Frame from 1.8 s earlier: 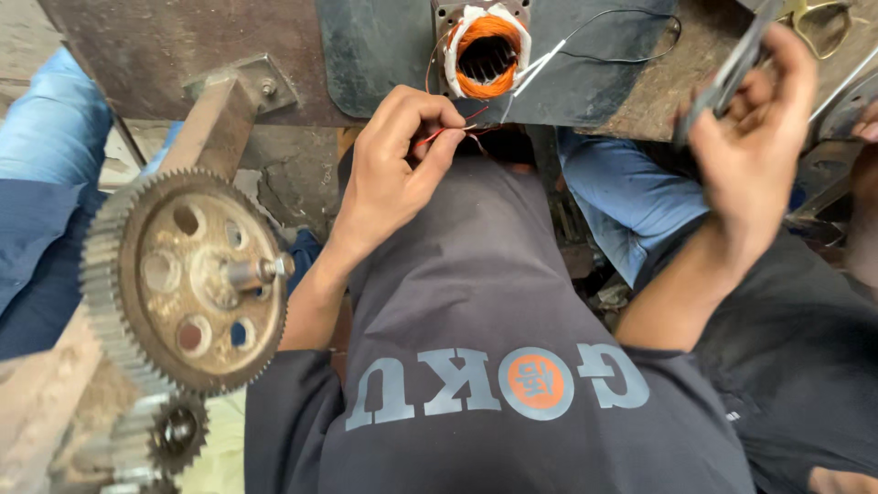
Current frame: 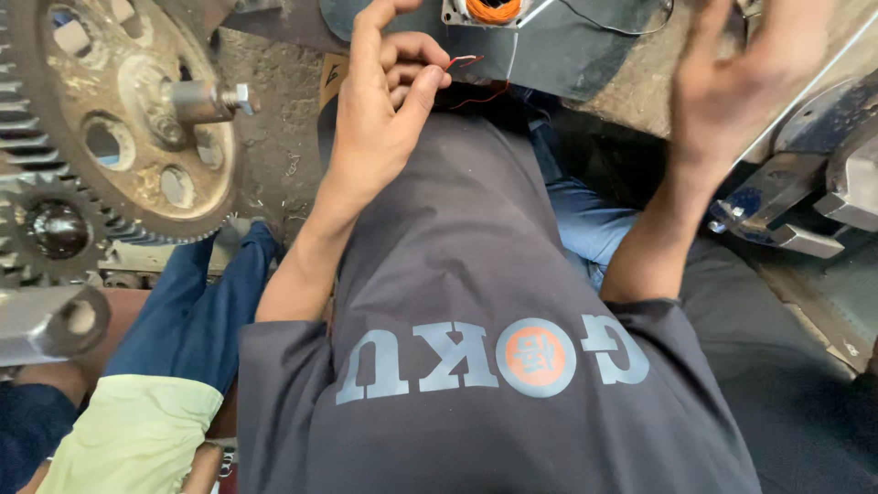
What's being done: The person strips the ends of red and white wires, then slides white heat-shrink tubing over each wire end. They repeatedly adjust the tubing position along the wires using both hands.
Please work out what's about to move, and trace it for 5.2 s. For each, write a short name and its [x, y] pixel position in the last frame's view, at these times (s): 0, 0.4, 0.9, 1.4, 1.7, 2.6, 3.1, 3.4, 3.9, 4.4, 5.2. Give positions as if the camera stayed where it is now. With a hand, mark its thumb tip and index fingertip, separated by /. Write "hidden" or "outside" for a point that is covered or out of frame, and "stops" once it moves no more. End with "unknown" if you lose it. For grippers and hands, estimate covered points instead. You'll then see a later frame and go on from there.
red wire: [456, 62] [439, 81] [459, 84] [468, 103] [474, 108] [479, 74] [483, 53] [480, 53] [466, 44] [506, 65] [500, 77]
short white heat-shrink tube: hidden [451, 108] [488, 110] [496, 116] [498, 121] [496, 94] [494, 77] [487, 85] [486, 63] [475, 39] [464, 24]
left hand: [436, 71]/[408, 12] [425, 56]/[402, 15] [431, 60]/[456, 20] [457, 83]/[483, 50] [461, 85]/[477, 53] [455, 53]/[471, 32] [431, 44]/[451, 25] [435, 40]/[451, 20] [429, 36]/[454, 13] unknown
right hand: [670, 17]/[677, 15] [452, 138]/[459, 95] [513, 124]/[519, 117] [521, 124]/[527, 120] [516, 133]/[521, 113] [476, 59]/[485, 52] [478, 74]/[500, 55] [485, 112]/[508, 71] [493, 77]/[512, 56] [475, 52]/[487, 28] [465, 34]/[474, 19]

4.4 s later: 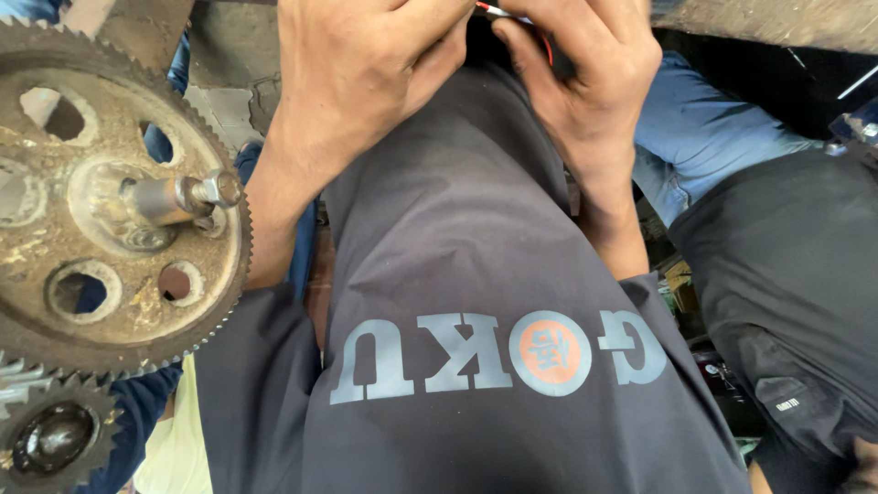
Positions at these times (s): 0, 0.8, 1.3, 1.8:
red wire: [545, 45] [536, 64] [532, 75] [530, 73]
short white heat-shrink tube: [501, 12] [484, 1] [504, 17] [500, 11]
right hand: [503, 25]/outside [488, 4]/outside [522, 25]/[546, 17] [523, 24]/[543, 9]

